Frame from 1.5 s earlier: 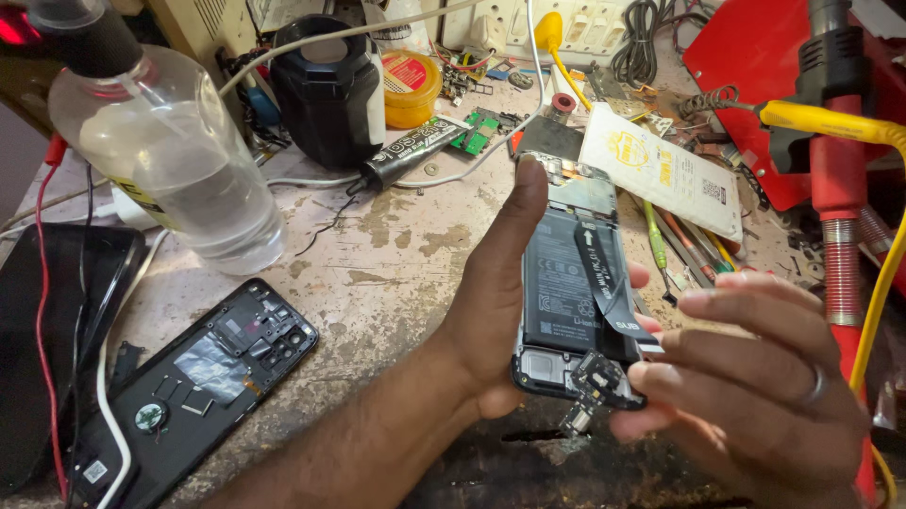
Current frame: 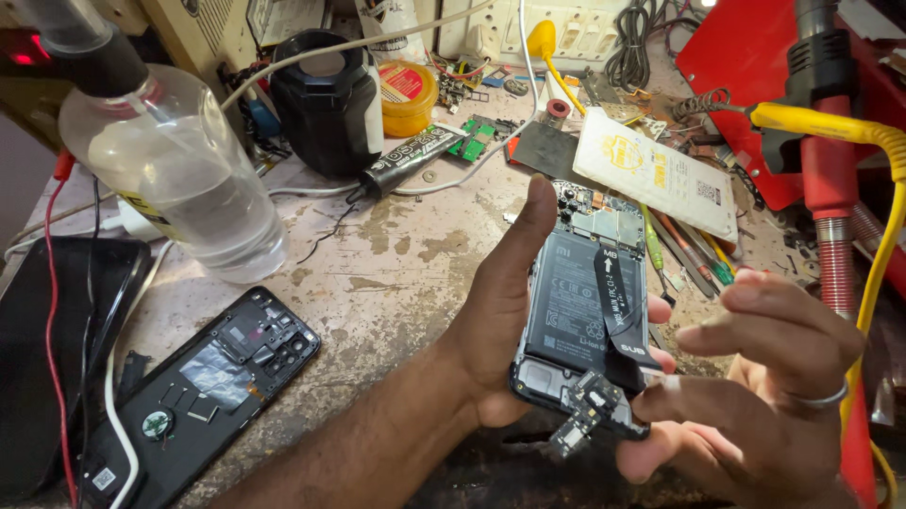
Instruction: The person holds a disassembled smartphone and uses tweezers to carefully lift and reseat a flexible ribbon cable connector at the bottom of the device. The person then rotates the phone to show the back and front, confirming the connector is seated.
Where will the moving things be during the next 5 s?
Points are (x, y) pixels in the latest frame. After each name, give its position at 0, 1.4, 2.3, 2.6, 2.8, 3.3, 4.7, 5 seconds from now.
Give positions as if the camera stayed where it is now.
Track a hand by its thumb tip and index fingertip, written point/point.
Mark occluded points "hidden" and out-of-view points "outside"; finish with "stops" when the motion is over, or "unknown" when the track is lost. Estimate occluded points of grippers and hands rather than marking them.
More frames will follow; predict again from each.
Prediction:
disassembled black smartphone: (589, 300) (509, 218) (536, 216) (539, 224) (535, 221) (530, 230) (522, 249) (526, 242)
small charging-port circuit board: (595, 406) (621, 313) (641, 316) (604, 340) (592, 340) (587, 339) (581, 329) (596, 333)
left hand: (526, 182)/(647, 247) (442, 192)/(558, 189) (451, 177)/(589, 183) (458, 180)/(601, 202) (460, 193)/(599, 202) (459, 183)/(595, 208) (423, 182)/(553, 212) (430, 178)/(567, 199)
right hand: (608, 464)/(643, 409) (629, 343)/(645, 347) (670, 314)/(679, 328) (565, 365)/(622, 348) (574, 375)/(596, 348) (580, 359)/(609, 333) (597, 353)/(588, 341) (623, 350)/(642, 317)

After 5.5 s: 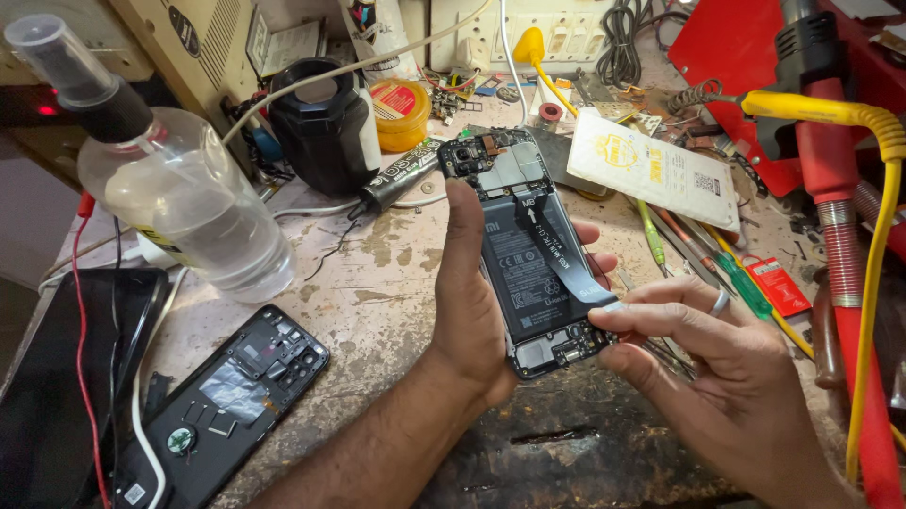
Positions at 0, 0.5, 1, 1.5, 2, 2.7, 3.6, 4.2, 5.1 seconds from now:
disassembled black smartphone: (525, 253) (529, 255) (534, 259) (538, 263) (542, 269) stops
small charging-port circuit board: (580, 341) (573, 345) (570, 353) (571, 356) (571, 359) (570, 354) (575, 355) (569, 362) (564, 359)
left hand: (444, 193)/(561, 214) (454, 194)/(566, 221) (470, 207)/(571, 234) (470, 199)/(581, 243) (479, 203)/(580, 239) (460, 192)/(573, 225) (469, 198)/(578, 233) stops
right hand: (609, 361)/(601, 314) (603, 365)/(598, 326) (579, 380)/(579, 345) (579, 379)/(585, 352) (613, 378)/(588, 350) (609, 388)/(579, 345) (606, 384)/(578, 335) (596, 386)/(567, 351) (598, 393)/(583, 362)

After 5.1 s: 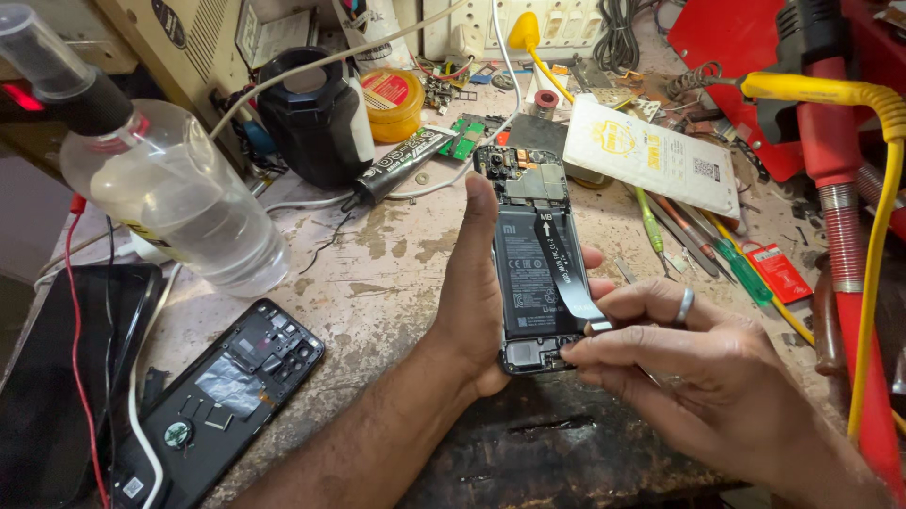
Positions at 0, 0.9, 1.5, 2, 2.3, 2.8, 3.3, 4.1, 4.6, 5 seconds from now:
disassembled black smartphone: (535, 260) (527, 253) (530, 254) (531, 235) (530, 222) (627, 286) (620, 371) (645, 371) (671, 371) (684, 368)
small charging-port circuit board: (559, 349) (561, 336) (577, 343) (597, 332) (617, 315) (646, 292) (670, 272) (696, 274) hidden hidden
left hand: (464, 187)/(569, 217) (443, 182)/(557, 211) (446, 186)/(565, 216) (567, 231)/(598, 207) (572, 228)/(584, 190) (520, 180)/(596, 253) (614, 261)/(701, 338) (632, 284)/(690, 275) (666, 314)/(682, 245) (682, 321)/(676, 253)
right hand: (594, 383)/(578, 352) (571, 367)/(570, 344) (572, 367)/(621, 304) (615, 351)/(641, 297) (604, 325)/(587, 288) (745, 252)/(717, 237) (692, 298)/(660, 262) (670, 322)/(716, 295) (691, 318)/(715, 305) (695, 327)/(706, 310)

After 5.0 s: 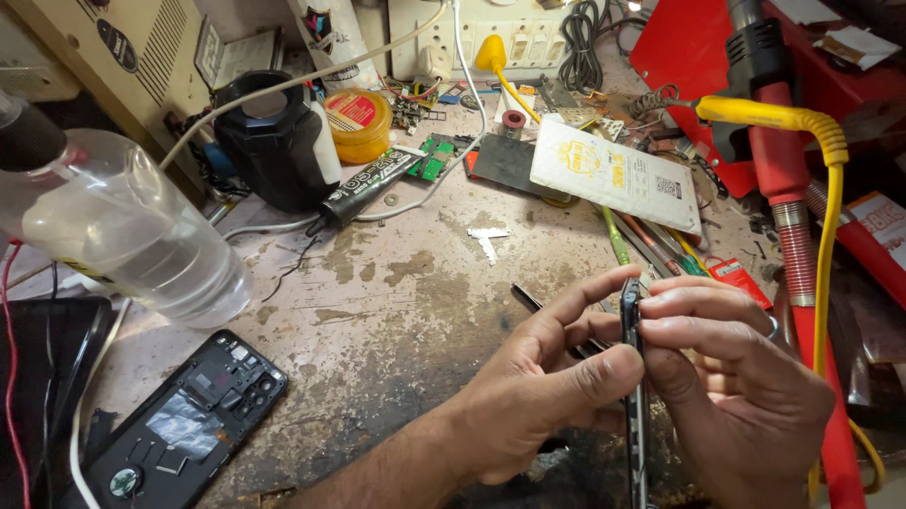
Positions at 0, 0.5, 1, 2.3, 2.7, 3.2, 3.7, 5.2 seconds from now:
disassembled black smartphone: (636, 396) (621, 379) (531, 298) (546, 305) (544, 300) (483, 278) (509, 359) (491, 287)
small charging-port circuit board: hidden hidden hidden hidden hidden (454, 165) hidden (536, 380)
left hand: (628, 351)/(628, 278) (592, 322)/(594, 248) (479, 224)/(485, 183) (512, 245)/(517, 166) (501, 232)/(511, 164) (398, 175)/(516, 194) (514, 251)/(577, 239) (401, 212)/(525, 205)
right hand: (645, 354)/(654, 337) (608, 316)/(617, 294) (518, 223)/(509, 204) (547, 234)/(535, 211) (542, 232)/(526, 197) (556, 224)/(551, 172) (580, 267)/(532, 245) (531, 233)/(531, 210)

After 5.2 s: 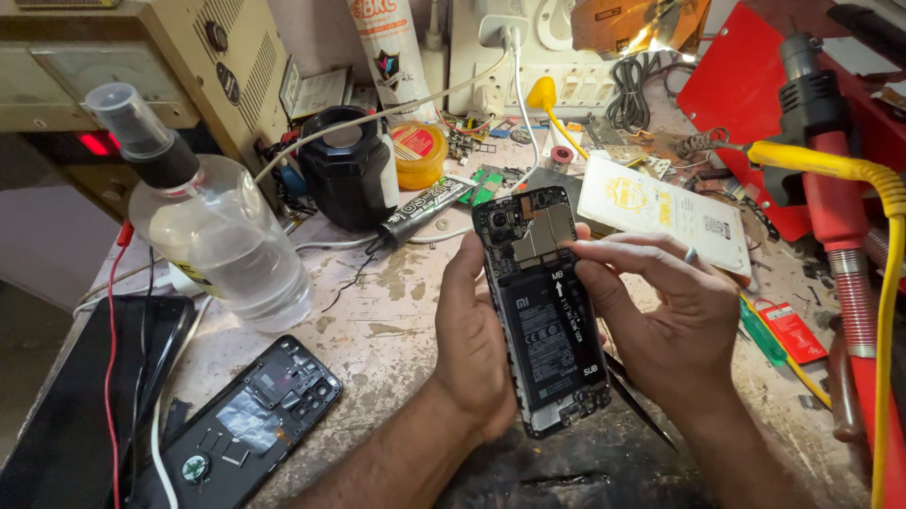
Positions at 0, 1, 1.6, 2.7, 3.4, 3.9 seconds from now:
disassembled black smartphone: (544, 311) (535, 304) (536, 309) (542, 257) (549, 281) (549, 281)
small charging-port circuit board: (585, 402) hidden (566, 398) hidden hidden hidden
left hand: (465, 237)/(579, 238) (484, 241)/(567, 250) (471, 221)/(571, 236) (604, 284)/(501, 190) (598, 318)/(525, 206) (595, 319)/(523, 205)
right hand: (583, 264)/(585, 243) (576, 282)/(563, 254) (581, 275)/(567, 248) (587, 282)/(567, 255) (601, 271)/(591, 275) (599, 276)/(590, 274)

